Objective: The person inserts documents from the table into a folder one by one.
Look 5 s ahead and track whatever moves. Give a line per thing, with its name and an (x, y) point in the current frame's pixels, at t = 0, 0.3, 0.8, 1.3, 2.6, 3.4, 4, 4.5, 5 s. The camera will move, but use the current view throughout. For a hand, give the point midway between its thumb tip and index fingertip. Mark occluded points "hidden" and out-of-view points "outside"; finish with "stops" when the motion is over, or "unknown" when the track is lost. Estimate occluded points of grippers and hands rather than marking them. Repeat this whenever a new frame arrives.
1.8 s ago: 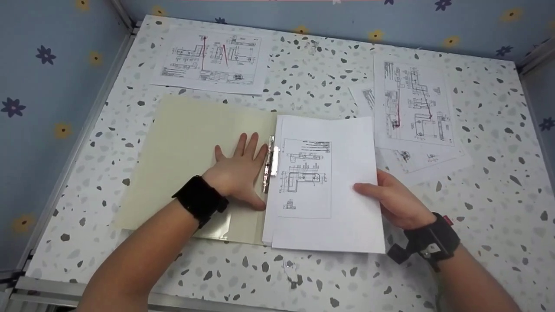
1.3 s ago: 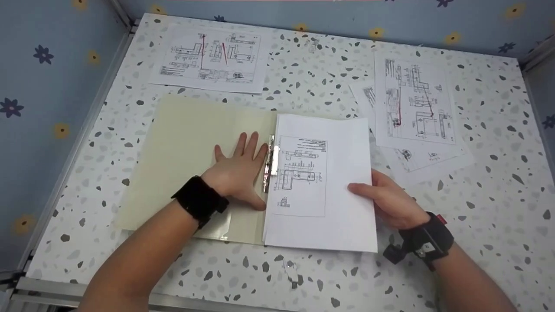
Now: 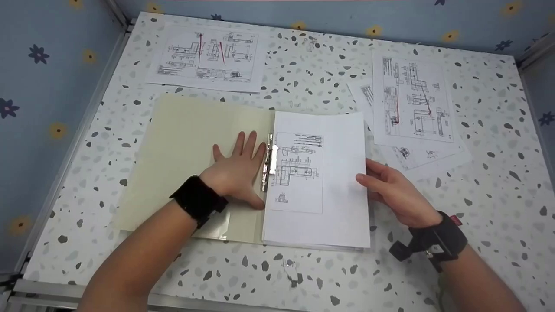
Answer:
drawing sheet with lengthwise red lines: (413, 98) (413, 98) (413, 98) (413, 98) (413, 98) (415, 98) (414, 91) (444, 40) (383, 88)
left hand: (258, 171) (258, 171) (258, 171) (258, 171) (258, 171) (258, 171) (256, 169) (257, 157) (252, 162)
right hand: (350, 164) (359, 160) (363, 156) (410, 111) (435, 100) (435, 98) (439, 85) (456, 58) (400, 97)

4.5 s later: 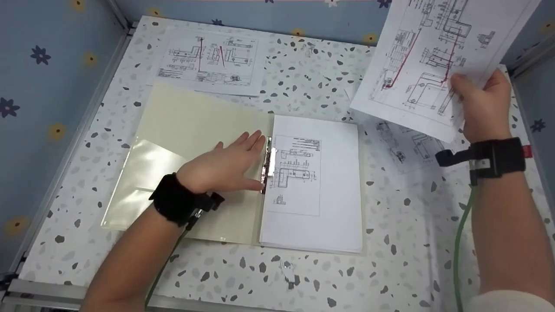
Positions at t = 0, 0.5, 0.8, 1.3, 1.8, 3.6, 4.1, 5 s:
drawing sheet with lengthwise red lines: (438, 48) (380, 93) (348, 130) (323, 166) (321, 169) (314, 181) stops
white sheet with large black technical drawing: (409, 140) (409, 140) (409, 140) (409, 140) (409, 140) (409, 140) (409, 140) (402, 120)
left hand: (256, 158) (251, 163) (254, 169) (256, 170) unknown
right hand: (449, 65) (396, 102) (369, 127) (341, 162) (340, 169) (332, 188) (421, 109) (426, 115)

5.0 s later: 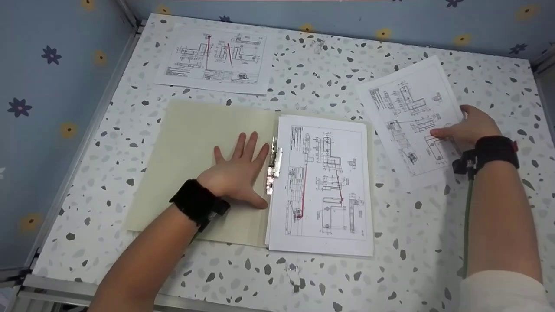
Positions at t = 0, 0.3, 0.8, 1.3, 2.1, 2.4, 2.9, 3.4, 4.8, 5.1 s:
white sheet with large black technical drawing: (415, 124) (414, 128) (432, 119) (480, 69) (356, 127) (335, 159) (324, 174) (325, 180) (325, 189) (325, 189)
right hand: (441, 115) (441, 114) (460, 113) (486, 87) (373, 130) (351, 160) (339, 179) (338, 187) (361, 151) (362, 131)

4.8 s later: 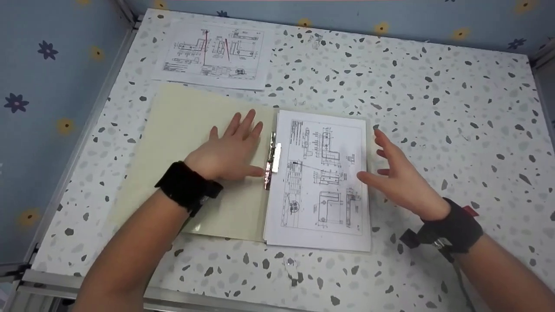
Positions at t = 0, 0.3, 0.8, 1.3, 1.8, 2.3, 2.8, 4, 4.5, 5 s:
drawing sheet with crosswise red lines: (212, 52) (212, 52) (212, 52) (214, 50) (236, 48) (350, 101) (349, 126) (367, 118) (341, 162) (323, 178)
left hand: (258, 144) (261, 106) (255, 68) (252, 72) (262, 38) (330, 115) (330, 155) (266, 139) (258, 158) (257, 160)
right hand: (359, 146) (360, 125) (353, 111) (349, 117) (354, 107) (392, 85) (372, 114) (385, 128) (368, 157) (354, 167)

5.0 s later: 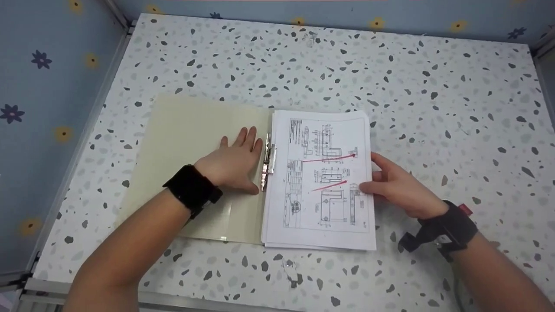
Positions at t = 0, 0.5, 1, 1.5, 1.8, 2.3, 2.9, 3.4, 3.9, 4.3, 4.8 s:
right hand: (351, 165) (347, 168) (358, 157) (346, 145) (295, 129) (262, 125) (248, 144) (243, 162) (258, 176) (260, 177) (263, 178)

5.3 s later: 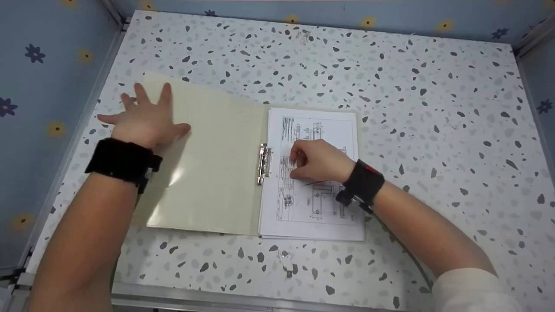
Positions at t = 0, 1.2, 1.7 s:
beige folder with metal clip: (246, 166) (259, 159) (308, 165)
left hand: (177, 102) (225, 79) (303, 165)
right hand: (286, 166) (298, 156) (346, 124)

